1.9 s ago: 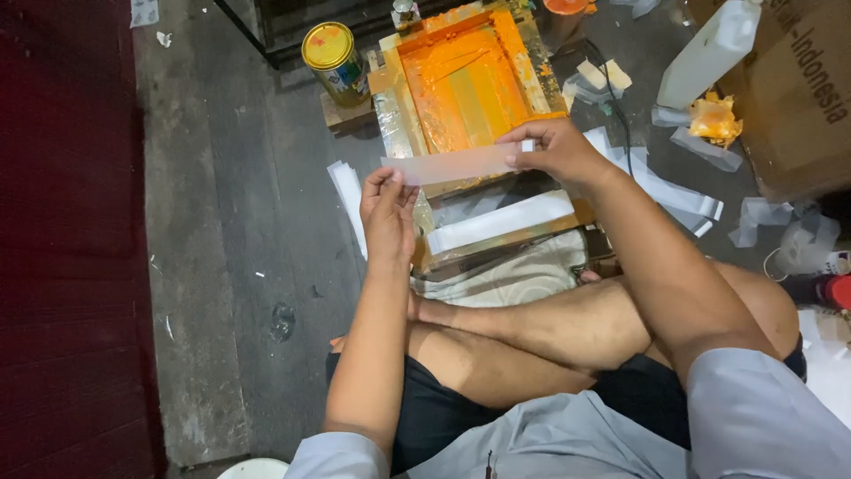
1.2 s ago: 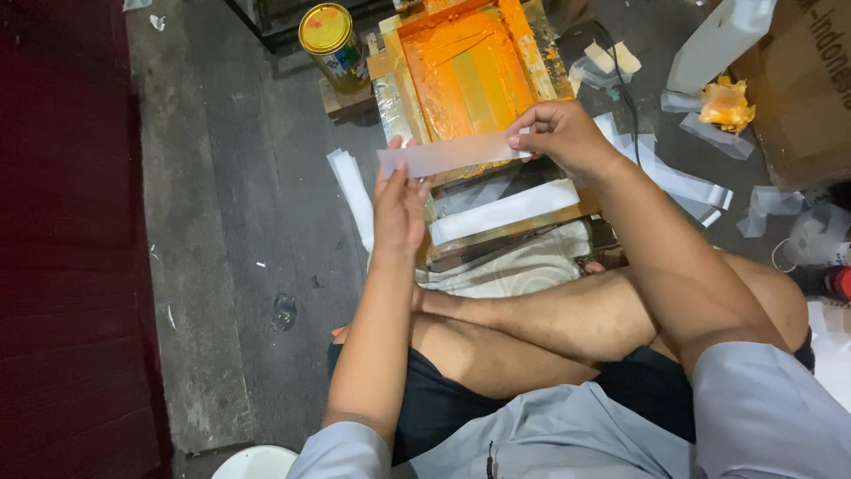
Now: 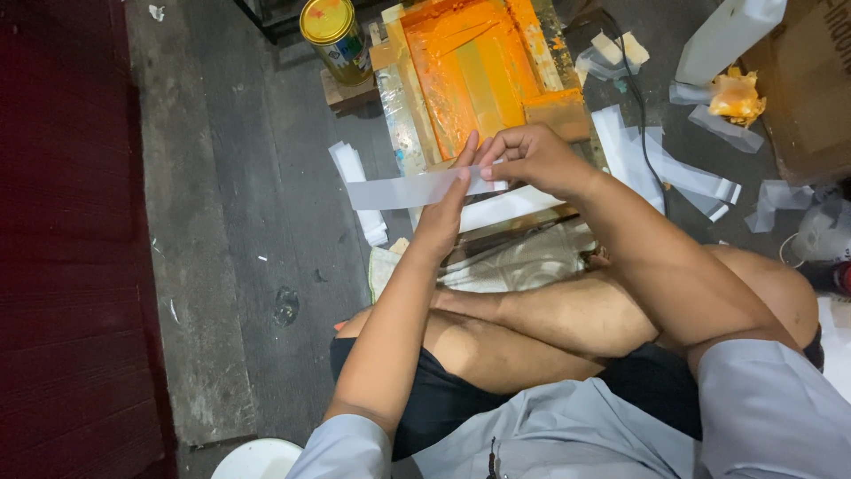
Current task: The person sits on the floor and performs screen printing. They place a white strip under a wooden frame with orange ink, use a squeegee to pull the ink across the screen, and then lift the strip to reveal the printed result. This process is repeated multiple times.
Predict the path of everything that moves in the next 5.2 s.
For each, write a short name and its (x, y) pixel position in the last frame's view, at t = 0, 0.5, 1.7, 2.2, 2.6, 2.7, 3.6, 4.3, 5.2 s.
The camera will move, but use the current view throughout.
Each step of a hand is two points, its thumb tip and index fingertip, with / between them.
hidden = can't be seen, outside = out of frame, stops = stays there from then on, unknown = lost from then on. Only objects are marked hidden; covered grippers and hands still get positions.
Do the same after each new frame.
translucent white strip: (425, 188) (460, 173) (521, 145) (514, 136) (505, 163) (498, 163) (479, 130) (472, 131) (469, 126)
left hand: (465, 167)/(473, 134) (455, 164)/(468, 133) (440, 160)/(454, 132) (429, 159)/(449, 132) (464, 165)/(485, 168) (465, 165)/(487, 166) (412, 154)/(428, 138) (406, 156)/(411, 160) (402, 155)/(403, 151)
right hand: (482, 173)/(478, 164) (525, 148)/(520, 142) (598, 123)/(573, 118) (497, 185)/(479, 113) (475, 166)/(463, 117) (478, 163)/(463, 119) (539, 93)/(528, 55) (535, 98)/(535, 100) (535, 101)/(539, 99)

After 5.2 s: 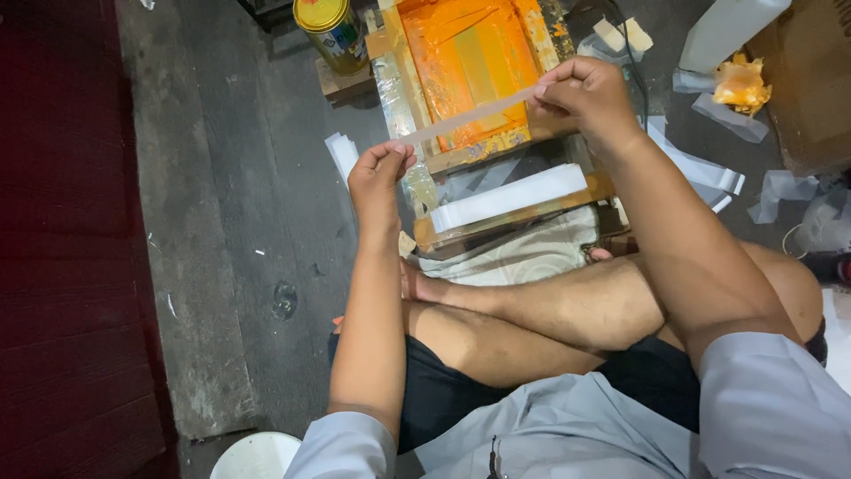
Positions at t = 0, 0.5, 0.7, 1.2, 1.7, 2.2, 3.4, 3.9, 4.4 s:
translucent white strip: (468, 117) (467, 116) (467, 116) (459, 111) (445, 133) (427, 156) (495, 135) (511, 181) (497, 218)
left hand: (400, 147)/(400, 143) (397, 146)/(389, 144) (397, 145)/(382, 145) (396, 150)/(388, 117) (380, 146)/(377, 121) (431, 153)/(431, 115) (418, 154)/(421, 136) (437, 190)/(438, 186) (439, 244)/(431, 229)
right hand: (536, 90)/(540, 88) (529, 97)/(539, 88) (531, 100)/(543, 59) (513, 116)/(524, 102) (516, 121)/(518, 108) (483, 150)/(483, 138) (530, 150)/(521, 154) (535, 172)/(535, 179) (574, 197)/(575, 178)

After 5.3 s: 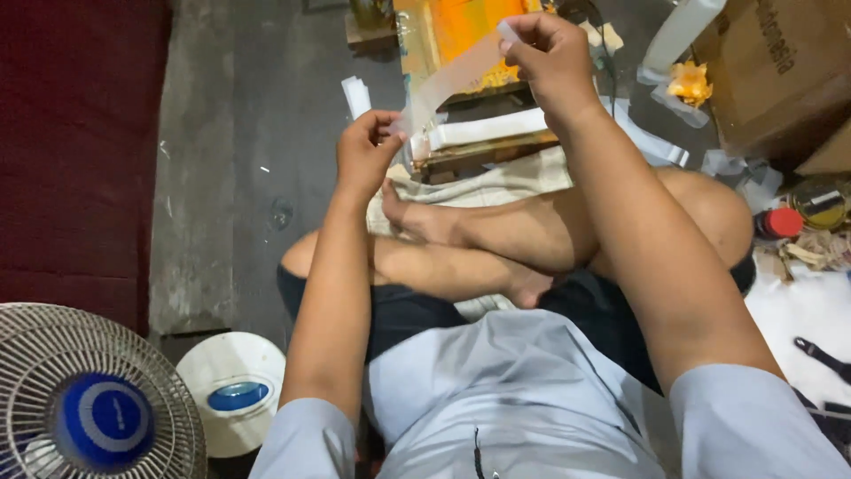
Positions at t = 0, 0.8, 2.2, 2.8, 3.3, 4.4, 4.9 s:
translucent white strip: (456, 77) (357, 98) (347, 103) (348, 118) (339, 112) (362, 123) (362, 125)
left hand: (401, 134)/(400, 120) (351, 160)/(338, 150) (329, 135)/(321, 132) (323, 120)/(313, 115) (323, 111)/(314, 107) (368, 156)/(361, 142) (372, 141)/(362, 118)
right hand: (503, 42)/(501, 33) (357, 40)/(347, 30) (364, 58)/(355, 61) (360, 106)/(361, 93) (341, 112)/(342, 113) (357, 104)/(362, 88) (389, 87)/(381, 70)

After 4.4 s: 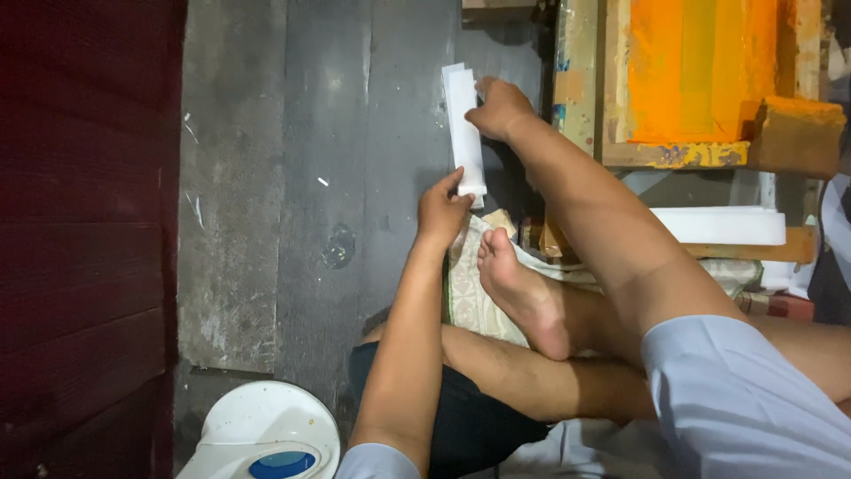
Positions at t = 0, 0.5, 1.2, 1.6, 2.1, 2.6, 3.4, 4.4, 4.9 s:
translucent white strip: hidden hidden hidden hidden hidden hidden hidden (749, 239) (764, 222)
stack of white strips: (698, 225) (698, 225) (716, 238) (689, 225) (681, 227) (690, 229) (700, 231) (724, 245) (734, 244)
left hand: (472, 196)/(462, 168) (501, 214)/(493, 178) (664, 263)/(663, 234) (659, 257)/(659, 218) (627, 249)/(629, 214) (630, 253)/(632, 221) (640, 252)/(638, 219) (653, 254)/(657, 217) (691, 253)/(695, 207)
right hand: (470, 116)/(478, 84) (574, 177)/(564, 138) outside (805, 265)/(792, 221) (812, 263)/(801, 232) (805, 267)/(791, 233) (802, 270)/(794, 227) (839, 267)/(845, 223) outside

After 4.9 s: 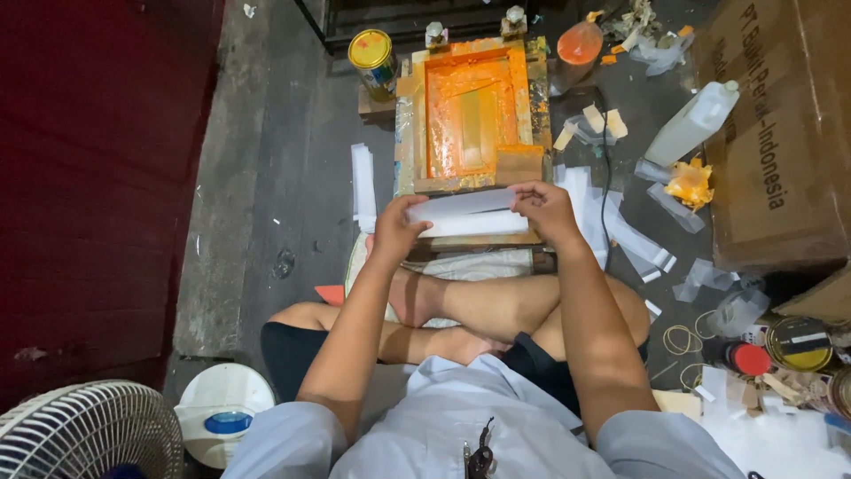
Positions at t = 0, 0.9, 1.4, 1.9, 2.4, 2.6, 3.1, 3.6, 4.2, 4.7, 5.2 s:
translucent white strip: (463, 204) (460, 191) (473, 194) (468, 187) (484, 171) (496, 178) (519, 198) (456, 193) (464, 191) (466, 190) (473, 182)
left hand: (431, 224)/(425, 198) (425, 199)/(421, 189) (507, 192)/(501, 184) (449, 177)/(445, 174) (426, 179)/(432, 179) (443, 181)/(448, 183) (465, 197)/(460, 199) (404, 202)/(396, 205) (407, 206)/(402, 204) (410, 212)/(408, 203) (420, 199)/(412, 182)
right hand: (511, 207)/(512, 189) (514, 193)/(515, 185) (504, 199)/(505, 192) (524, 187)/(524, 178) (532, 179)/(528, 179) (497, 201)/(501, 200) (495, 191)/(481, 198) (514, 177)/(504, 178) (524, 177)/(519, 167) (524, 176)/(519, 169) (535, 171)/(533, 164)

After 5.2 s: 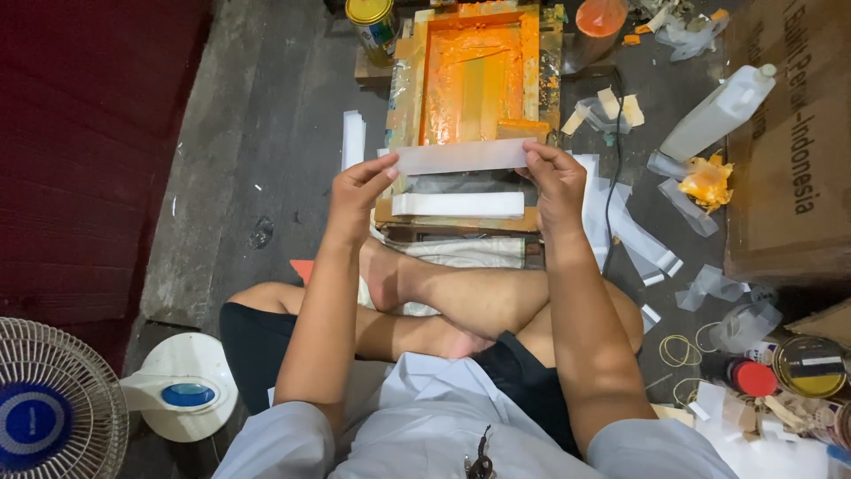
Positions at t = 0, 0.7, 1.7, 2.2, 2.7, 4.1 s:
translucent white strip: (460, 157) (455, 166) (463, 171) (456, 163) (480, 161) (499, 170)
left hand: (399, 171)/(393, 152) (396, 174)/(381, 155) (486, 166)/(487, 143) (450, 160)/(458, 144) (420, 167)/(421, 168) (447, 192)/(443, 177)
right hand: (530, 152)/(529, 144) (517, 163)/(529, 137) (503, 170)/(511, 151) (518, 163)/(528, 146) (540, 156)/(553, 136) (493, 170)/(496, 166)

